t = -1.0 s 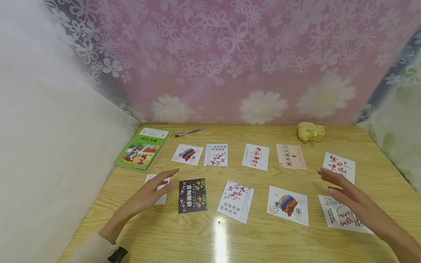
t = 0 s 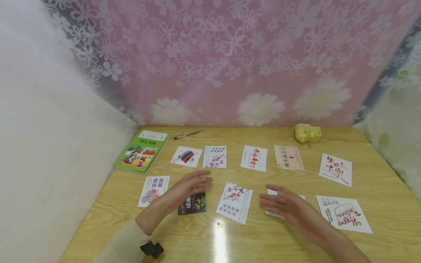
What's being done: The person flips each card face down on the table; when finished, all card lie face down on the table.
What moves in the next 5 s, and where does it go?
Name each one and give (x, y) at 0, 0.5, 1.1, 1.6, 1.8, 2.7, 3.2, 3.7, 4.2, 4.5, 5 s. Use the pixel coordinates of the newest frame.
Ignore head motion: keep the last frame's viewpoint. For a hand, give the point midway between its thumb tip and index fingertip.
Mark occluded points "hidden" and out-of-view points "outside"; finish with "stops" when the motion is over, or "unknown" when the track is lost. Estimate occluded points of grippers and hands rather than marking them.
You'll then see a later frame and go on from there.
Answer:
pink blossom greeting card: (234, 202) (234, 202) (234, 201) (237, 187) (239, 186) (237, 195) (238, 196) (234, 198) stops
left hand: (212, 173) (224, 180) (225, 179) (227, 174) (227, 175) (224, 185) (228, 188) (226, 187) (236, 181) (250, 179) (267, 181)
right hand: (275, 188) (268, 193) (264, 194) (262, 185) (263, 184) (262, 190) (259, 190) (261, 192) (277, 191) (304, 187) (332, 194)

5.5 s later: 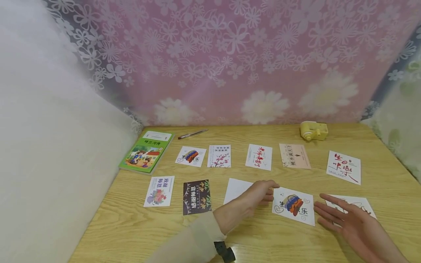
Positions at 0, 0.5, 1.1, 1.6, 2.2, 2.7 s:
large birthday card with colorful cake: (293, 205) (294, 200) (297, 191) (301, 190) (300, 188) (298, 198)

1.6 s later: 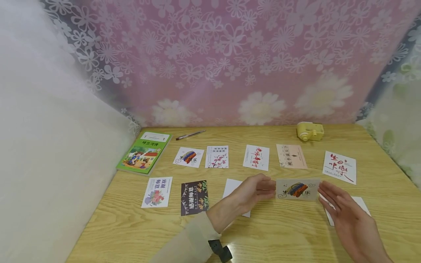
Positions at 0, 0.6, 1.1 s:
large birthday card with colorful cake: (297, 190) (296, 187) (294, 198)
right hand: (336, 189) (332, 194) (326, 198)

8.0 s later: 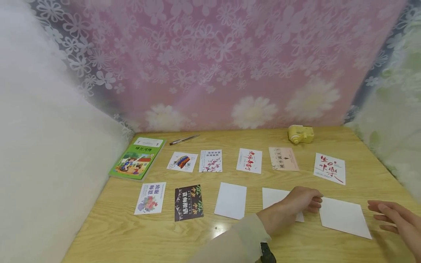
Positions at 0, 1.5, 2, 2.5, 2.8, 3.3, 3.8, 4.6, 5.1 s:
white card with red birthday calligraphy: (330, 169) (327, 166) (331, 163) (337, 154) (334, 155) (334, 161) (333, 164) (333, 171) (337, 174)
left hand: (326, 196) (323, 155) (324, 156) (324, 150) (325, 151) (324, 162) (323, 167) (320, 169) (320, 170)

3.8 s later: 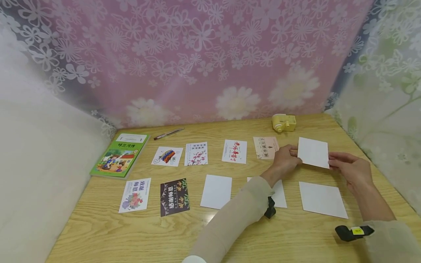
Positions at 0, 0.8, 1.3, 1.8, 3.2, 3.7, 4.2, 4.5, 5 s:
white card with red birthday calligraphy: (313, 153) (312, 159) (315, 162) stops
peach greeting card: (266, 148) (266, 148) (266, 148) (266, 148) (272, 147) (275, 141) (274, 140) (275, 141) (272, 147)
left hand: (304, 155) (302, 158) (301, 158) (281, 143) (269, 145) (267, 137) (267, 142) (266, 142) (263, 147)

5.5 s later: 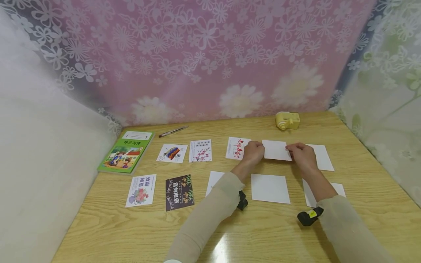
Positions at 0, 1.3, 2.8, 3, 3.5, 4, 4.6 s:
white card with column of red characters: (238, 148) (238, 148) (238, 147) (238, 145) (238, 139) (234, 139) (234, 146)
left hand: (267, 150) (250, 138) (230, 140) (230, 139) (229, 134) (230, 138) (229, 145)
right hand: (291, 146) (280, 138) (258, 141) (256, 140) (256, 135) (252, 138) (249, 148)

